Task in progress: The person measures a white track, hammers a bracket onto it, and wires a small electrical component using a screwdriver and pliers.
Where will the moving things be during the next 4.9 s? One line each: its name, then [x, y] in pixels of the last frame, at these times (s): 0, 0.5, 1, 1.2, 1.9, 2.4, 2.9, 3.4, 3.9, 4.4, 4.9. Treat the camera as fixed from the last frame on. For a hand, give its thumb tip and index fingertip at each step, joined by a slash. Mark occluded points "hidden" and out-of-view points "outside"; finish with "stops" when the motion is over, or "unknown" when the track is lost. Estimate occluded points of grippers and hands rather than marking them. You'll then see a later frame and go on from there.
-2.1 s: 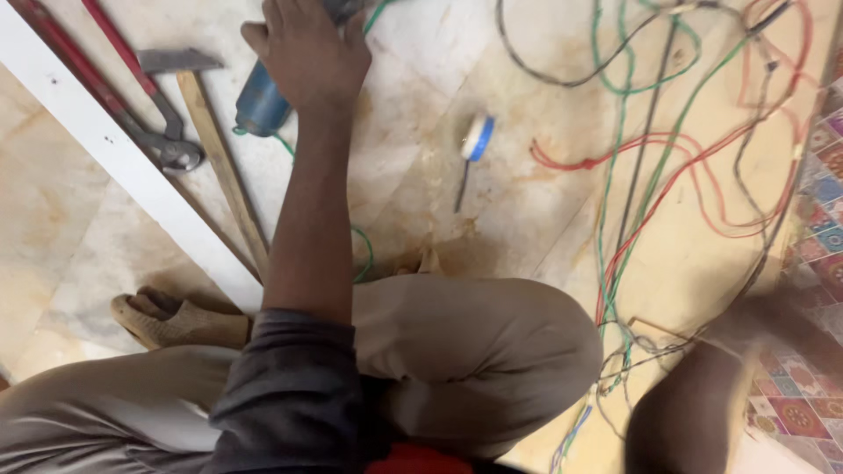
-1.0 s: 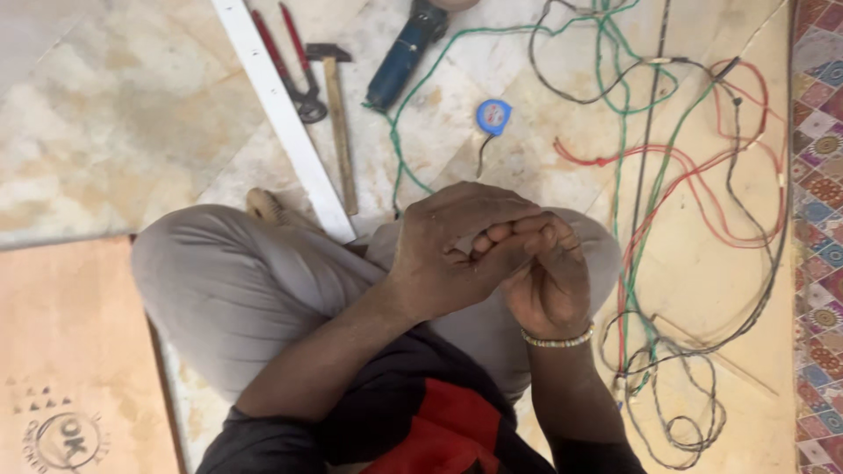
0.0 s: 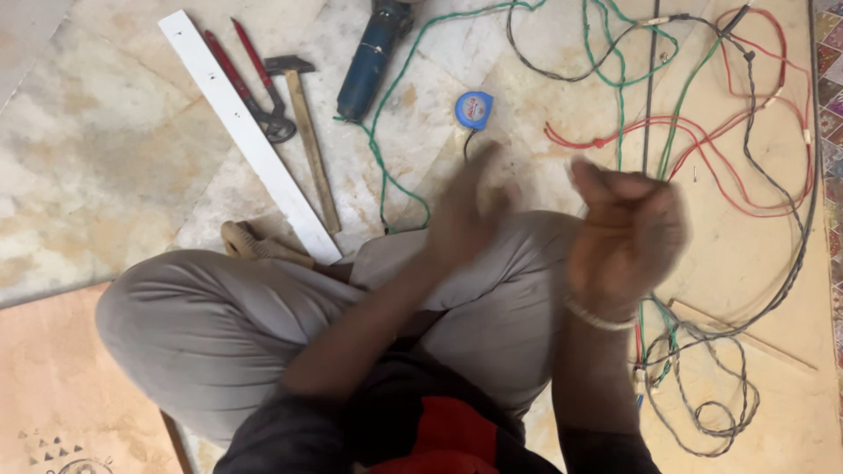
blue and white tape measure: [473, 109] [487, 103] [499, 162] [507, 206] [468, 203] [448, 201] stops
left hand: [512, 196]/[492, 145] [495, 108]/[487, 84] [537, 177]/[560, 146] [502, 194]/[533, 136] [470, 205]/[479, 137] [446, 214]/[458, 142] [452, 213]/[462, 161] [459, 209]/[464, 167] [464, 196]/[466, 172] stops
right hand: [663, 209]/[613, 186] [666, 158]/[650, 146] [555, 190]/[575, 165] [521, 203]/[547, 175] [494, 198]/[529, 180] [481, 207]/[488, 197] [477, 216]/[499, 198] [477, 212]/[493, 186] [481, 224]/[514, 195] [476, 214]/[514, 196] [483, 214]/[521, 194]

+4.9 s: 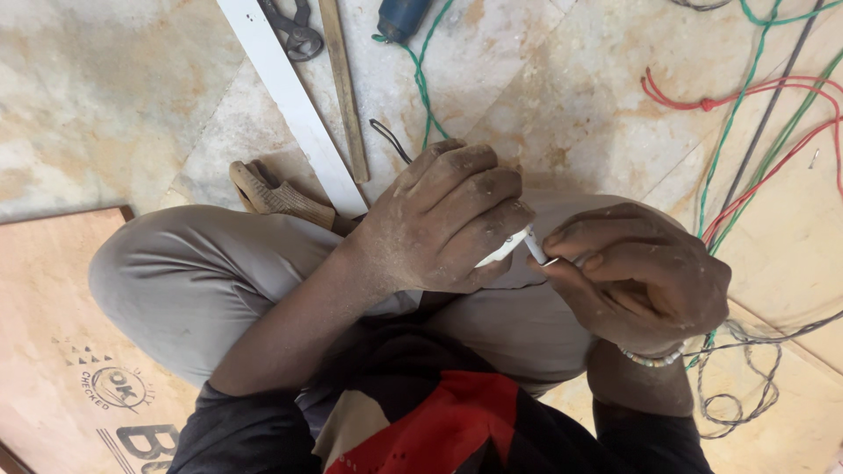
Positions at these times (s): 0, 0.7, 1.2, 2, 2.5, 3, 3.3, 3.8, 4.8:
blue and white tape measure: [504, 246] [485, 166] [490, 176] [423, 230] [402, 179] [430, 191] [493, 184] [536, 144] [572, 71]
left hand: [516, 228]/[525, 203] [470, 162]/[477, 135] [480, 169]/[482, 157] [429, 178]/[442, 193] [403, 175]/[418, 169] [453, 172]/[420, 125] [515, 199]/[458, 100] [508, 68]/[512, 4] [417, 62]/[425, 34]
right hand: [540, 257]/[601, 257] [640, 202]/[666, 212] [692, 174]/[744, 155] [540, 188]/[561, 189] [405, 216]/[412, 160] [411, 203]/[430, 128] [473, 159]/[517, 67] [525, 78]/outside [522, 73]/[536, 3]

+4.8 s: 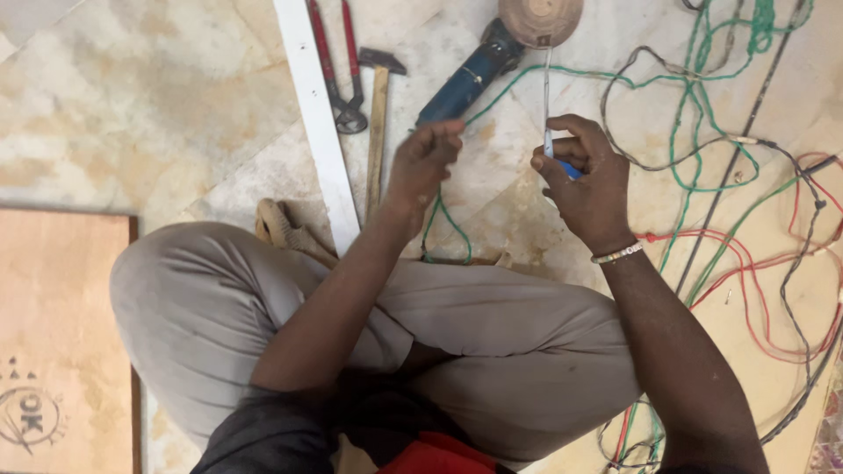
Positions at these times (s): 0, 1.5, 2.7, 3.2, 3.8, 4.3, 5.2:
blue and white tape measure: [566, 169] [467, 160] [257, 171] [272, 170] [274, 174] [274, 169] [475, 215]
wooden-handled hammer: [377, 134] [377, 134] [415, 132] [349, 150] [350, 150] [400, 160] [388, 156]
left hand: [462, 142]/[467, 129] [450, 155]/[454, 150] [297, 122]/[292, 140] [306, 120]/[303, 136] [307, 128]/[310, 136] [297, 111]/[307, 117] [485, 160]/[484, 157]
right hand: [534, 163]/[549, 125] [474, 175]/[465, 145] [412, 174]/[427, 154] [370, 197]/[374, 150] [380, 200]/[379, 152] [395, 180]/[416, 139] [486, 138]/[496, 125]

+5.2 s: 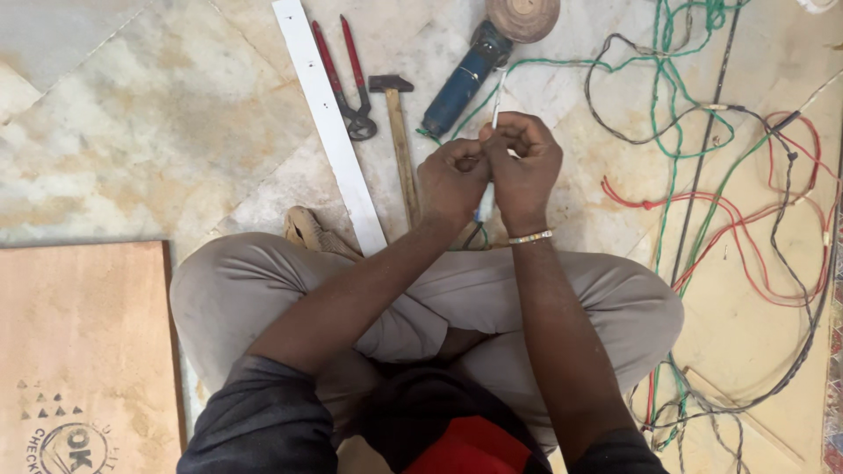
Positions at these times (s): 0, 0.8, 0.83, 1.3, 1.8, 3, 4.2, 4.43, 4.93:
blue and white tape measure: [485, 201] [506, 209] [505, 208] [508, 214] [512, 209] [572, 139] [554, 159] [550, 161] [544, 128]
blue angle grinder: [479, 63] [479, 63] [479, 63] [479, 63] [479, 63] [469, 90] [445, 136] [445, 136] [445, 145]
left hand: [487, 152]/[485, 151] [504, 156]/[513, 164] [504, 156]/[512, 164] [515, 161]/[514, 149] [509, 169]/[507, 186] [478, 125]/[449, 84] [480, 111]/[448, 87] [481, 109]/[449, 86] [478, 112]/[458, 102]
right hand: [486, 133]/[494, 121] [527, 119]/[541, 111] [531, 119]/[542, 112] [543, 118]/[531, 118] [543, 115]/[545, 116] [558, 119]/[563, 88] [536, 108]/[540, 84] [538, 110]/[539, 85] [533, 120]/[534, 93]

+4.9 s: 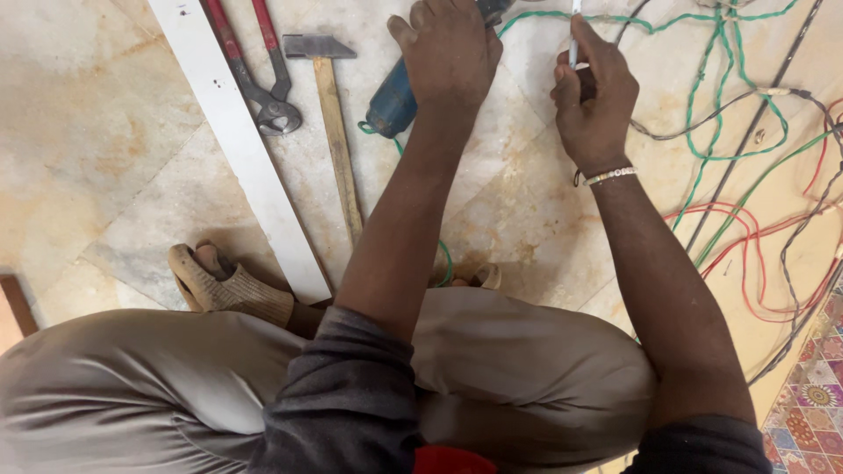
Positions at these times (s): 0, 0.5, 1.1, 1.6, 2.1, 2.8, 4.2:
blue and white tape measure: [580, 82] [579, 82] [581, 87] [582, 180] [585, 94] [581, 97] [567, 155]
left hand: [484, 28]/[455, 8] [493, 27]/[463, 15] [501, 48]/[470, 20] [499, 41]/[467, 7] [506, 33]/[476, 14] unknown
right hand: [566, 64]/[578, 20] [560, 67]/[572, 23] [562, 66]/[576, 22] [593, 106]/[607, 56] [571, 84]/[581, 40] [564, 84]/[574, 42] [563, 94]/[577, 47]

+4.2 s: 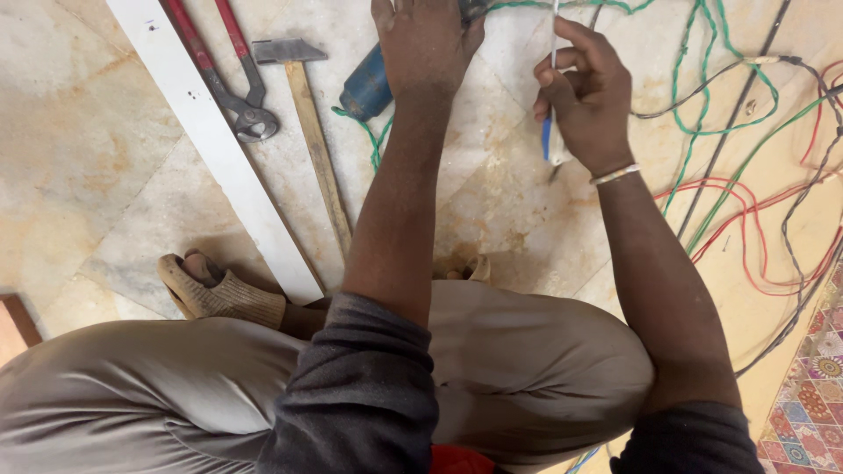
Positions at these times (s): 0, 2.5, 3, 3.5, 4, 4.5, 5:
blue and white tape measure: [553, 140] [559, 137] [577, 77] [568, 136] [556, 130] [581, 68] [559, 130]
blue angle grinder: hidden [403, 49] [402, 49] [400, 49] [398, 49] [401, 50] [428, 22]
right hand: [546, 74]/[557, 22] [548, 72]/[557, 27] [561, 61]/[566, 15] [570, 55]/[585, 12] [568, 48]/[588, 8] [562, 56]/[575, 14] [564, 63]/[584, 18]

